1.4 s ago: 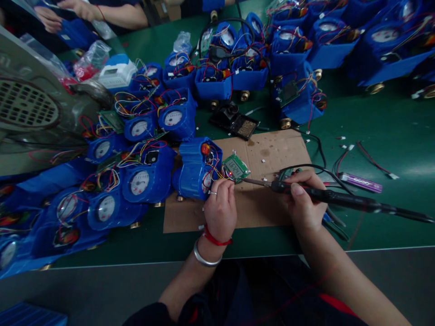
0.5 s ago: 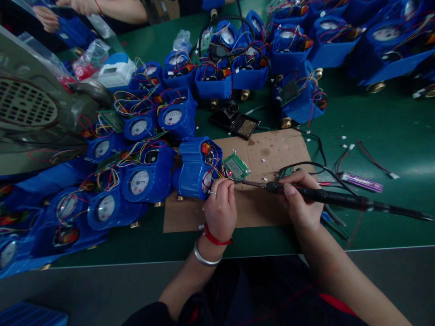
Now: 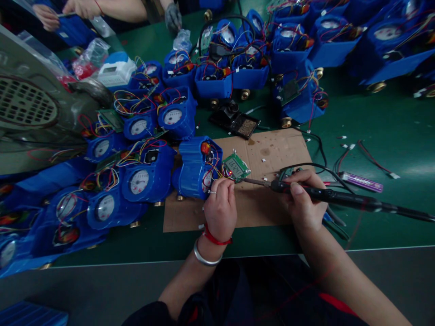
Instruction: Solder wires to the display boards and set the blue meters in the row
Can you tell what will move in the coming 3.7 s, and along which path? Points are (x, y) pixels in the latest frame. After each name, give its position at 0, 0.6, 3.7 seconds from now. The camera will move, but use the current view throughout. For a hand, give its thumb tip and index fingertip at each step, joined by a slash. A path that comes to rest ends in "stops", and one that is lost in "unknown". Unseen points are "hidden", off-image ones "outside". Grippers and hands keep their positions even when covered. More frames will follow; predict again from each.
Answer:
blue water meter with green display board: (198, 168) (198, 168) (152, 252)
left hand: (232, 187)/(235, 182) (232, 188)/(235, 183) (68, 325)/(112, 257)
right hand: (291, 184)/(287, 186) (302, 177)/(296, 179) (234, 254)/(230, 233)

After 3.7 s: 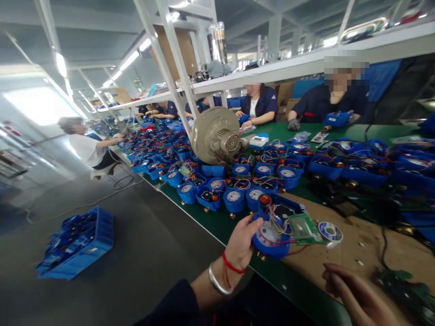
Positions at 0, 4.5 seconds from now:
left hand: (267, 220)/(269, 213) (72, 145)/(72, 147)
right hand: (326, 277)/(318, 268) (98, 143)/(100, 146)

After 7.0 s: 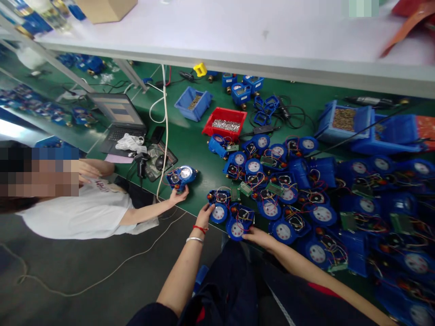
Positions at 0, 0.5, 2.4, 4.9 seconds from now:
blue water meter: (219, 207) (220, 200) (218, 207) (206, 179)
blue water meter: (239, 224) (248, 224) (240, 224) (221, 190)
blue water meter: (322, 250) (322, 250) (322, 250) (311, 255)
left hand: (215, 204)/(214, 202) (243, 198)/(241, 184) (218, 209)/(215, 204) (289, 233)/(287, 231)
right hand: (244, 237)/(243, 232) (256, 196)/(245, 184) (240, 230)/(240, 224) (321, 254)/(319, 251)

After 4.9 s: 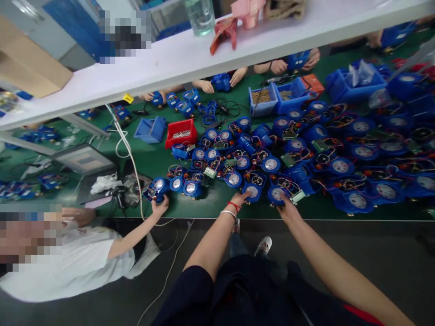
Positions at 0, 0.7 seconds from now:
blue water meter: (254, 188) (254, 209)
blue water meter: (280, 192) (276, 216)
left hand: (249, 189)/(250, 189) (254, 213)/(250, 208)
right hand: (280, 194)/(281, 193) (282, 225)/(283, 222)

